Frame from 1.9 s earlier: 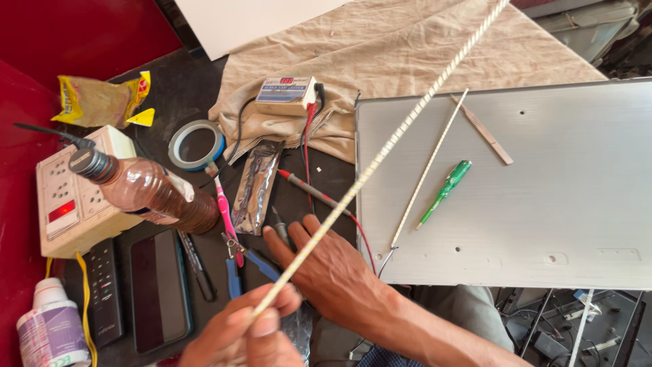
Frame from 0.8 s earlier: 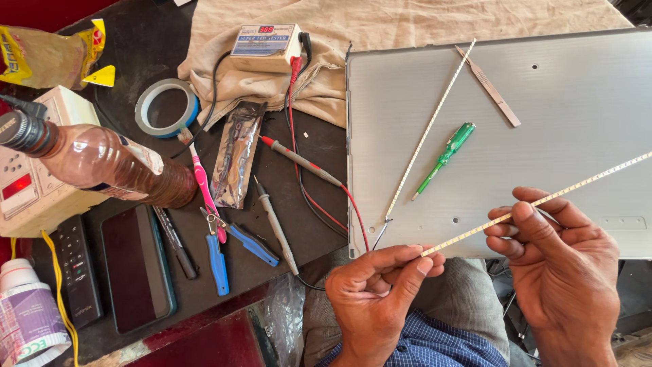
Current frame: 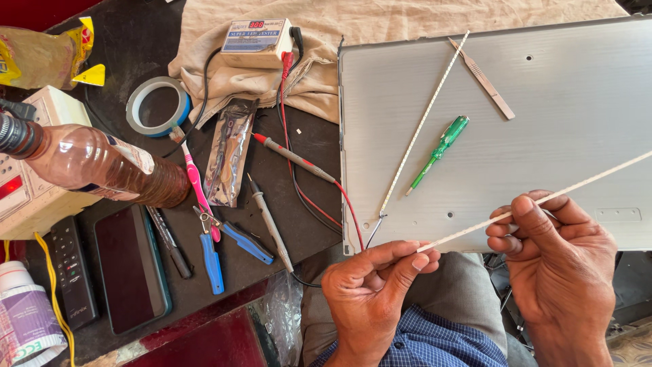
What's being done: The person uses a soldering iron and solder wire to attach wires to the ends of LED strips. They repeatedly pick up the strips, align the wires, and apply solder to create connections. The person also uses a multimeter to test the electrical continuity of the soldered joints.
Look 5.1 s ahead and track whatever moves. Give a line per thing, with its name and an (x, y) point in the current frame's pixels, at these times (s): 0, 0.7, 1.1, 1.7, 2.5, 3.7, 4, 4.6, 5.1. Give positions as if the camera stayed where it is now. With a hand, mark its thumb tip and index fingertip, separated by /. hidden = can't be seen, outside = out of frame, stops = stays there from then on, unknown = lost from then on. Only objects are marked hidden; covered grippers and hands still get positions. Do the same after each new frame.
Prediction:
LED strip without wires: (550, 197) (553, 198) (552, 198) (547, 199) (544, 198) (548, 206) (549, 206) (546, 210) (544, 213)
right hand: (532, 201)/(523, 202) (531, 207)/(521, 196) (532, 207)/(521, 198) (529, 206)/(519, 201) (526, 205)/(515, 196) (526, 208)/(519, 209) (526, 209)/(521, 209) (516, 218)/(510, 211) (512, 221)/(506, 214)

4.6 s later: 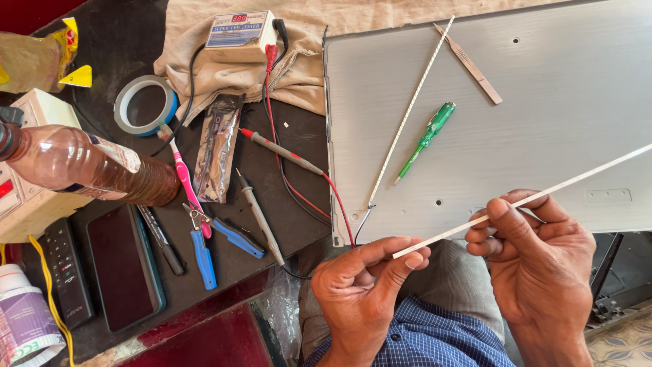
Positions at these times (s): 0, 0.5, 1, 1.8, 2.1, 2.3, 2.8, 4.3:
LED strip without wires: (535, 197) (533, 200) (529, 202) (520, 203) (528, 205) (526, 204) (520, 203) (517, 195)
left hand: (416, 255)/(409, 235) (416, 255)/(410, 240) (408, 250)/(405, 237) (373, 257)/(371, 246) (394, 251)/(395, 236) stops
right hand: (506, 205)/(500, 198) (502, 209)/(496, 202) (500, 210)/(491, 202) (488, 216)/(475, 205) (513, 207)/(498, 202) (512, 205)/(497, 199) (508, 205)/(492, 200) (507, 202)/(490, 191)

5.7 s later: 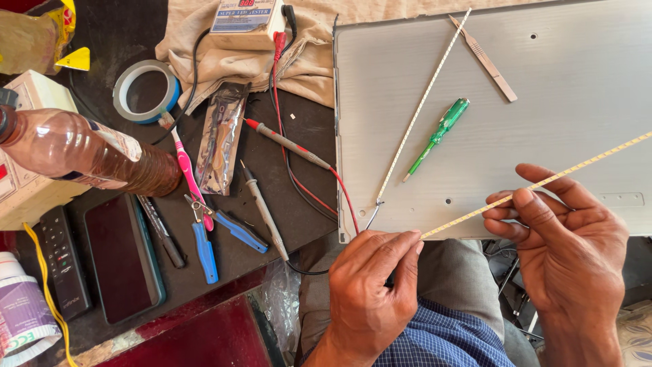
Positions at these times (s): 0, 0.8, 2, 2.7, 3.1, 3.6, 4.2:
LED strip without wires: (548, 180) (549, 169) (542, 163) (545, 163) (549, 149) (548, 152) (533, 165)
left hand: (418, 243)/(414, 231) (419, 240)/(413, 227) (416, 238)/(411, 226) (418, 236)/(414, 224) (413, 228)/(411, 214) (412, 231)/(409, 210) (328, 242)/(319, 214)
right hand: (529, 191)/(521, 170) (526, 182)/(521, 162) (517, 178)/(516, 157) (519, 173)/(534, 149) (547, 160)/(616, 135) (473, 200)/(476, 181) (456, 205)/(448, 189)

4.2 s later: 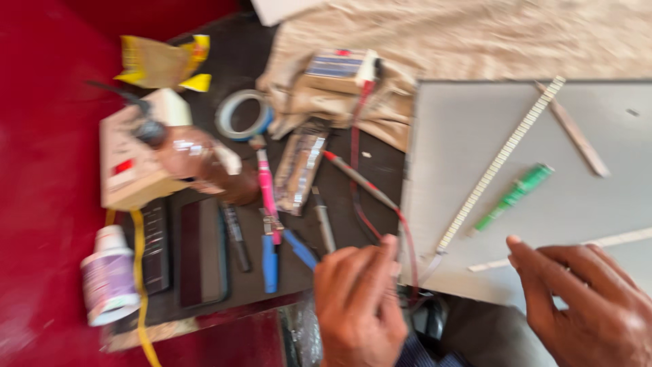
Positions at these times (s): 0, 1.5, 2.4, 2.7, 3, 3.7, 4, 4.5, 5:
gray test probe with black tip: (324, 224) (416, 301) (454, 315) stops
gray test probe with red tip: (361, 180) (576, 310) (604, 306) (599, 306) (597, 304) (588, 302) (584, 299) stops
left hand: (390, 265)/(389, 238) (443, 300)/(429, 281) (477, 311)/(460, 302) stops
right hand: (521, 254)/(514, 237) (582, 309)/(582, 304) (566, 277)/(563, 272) (560, 280)/(556, 275) (558, 280)/(553, 275) (549, 277)/(543, 276) (545, 275)/(538, 272) stops

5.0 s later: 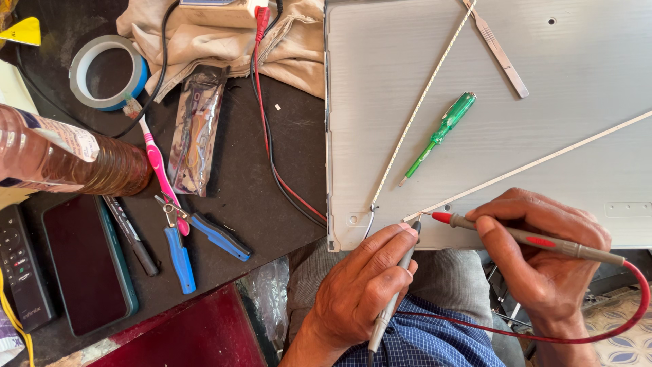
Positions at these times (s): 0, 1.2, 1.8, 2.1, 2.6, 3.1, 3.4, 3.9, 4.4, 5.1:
LED strip without wires: (548, 157) (548, 157) (548, 157) (548, 157) (548, 157) (548, 157) (548, 157) (570, 149) (573, 150) (553, 159)
gray test probe with black tip: (395, 282) (384, 256) (387, 261) (388, 271) (381, 272) (375, 278) (372, 277) (360, 285) (350, 290) (294, 278)
gray test probe with red tip: (528, 239) (479, 215) (477, 204) (492, 194) (489, 193) (549, 201) (540, 222) (492, 226) (489, 223) (483, 218)
left hand: (421, 269)/(402, 268) (386, 258)/(387, 243) (405, 251)/(386, 255) (415, 254)/(396, 250) (411, 254)/(391, 249) (407, 258)/(384, 254) (406, 259)/(380, 256) (393, 263)/(368, 262) (385, 266)/(359, 266) (322, 245)/(297, 256)
right hand: (487, 217)/(481, 212) (458, 214)/(460, 215) (459, 211)/(462, 209) (465, 205)/(458, 204) (458, 200)/(454, 203) (495, 188)/(493, 179) (496, 199)/(491, 178) (472, 221)/(463, 201) (472, 219)/(457, 199) (466, 213)/(454, 195)

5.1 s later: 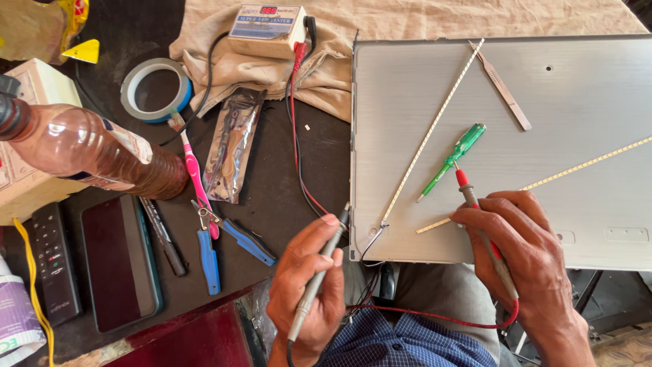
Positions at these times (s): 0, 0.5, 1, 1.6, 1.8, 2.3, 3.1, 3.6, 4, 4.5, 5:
LED strip without wires: (547, 180) (560, 177) stops
LED strip with attached wires: (432, 128) (432, 128) (432, 128) (432, 128) (432, 128) (432, 128) (432, 128) (432, 128) (433, 152) (426, 163) (439, 160)
gray test probe with black tip: (318, 275) (289, 241) (262, 214) (272, 214) stops
gray test probe with red tip: (487, 236) (460, 251) (302, 203) stops
left hand: (342, 249)/(322, 255) (290, 252)/(294, 227) (270, 245)/(265, 211) (274, 249)/(272, 221) (276, 249)/(276, 225) (285, 262)/(293, 240) (350, 232)/(345, 218) (383, 222)/(379, 211) (394, 257)/(390, 249) (398, 274)/(397, 270) (403, 291)/(398, 286)
right hand: (471, 229)/(460, 212) (438, 234)/(428, 220) (315, 249)/(274, 192) (314, 242)/(283, 192) (328, 281)/(295, 223) (411, 330)/(388, 274) (488, 204)/(488, 188) (437, 211)/(439, 202) (424, 213)/(436, 168) (417, 230)/(430, 191) (435, 224)/(438, 187)

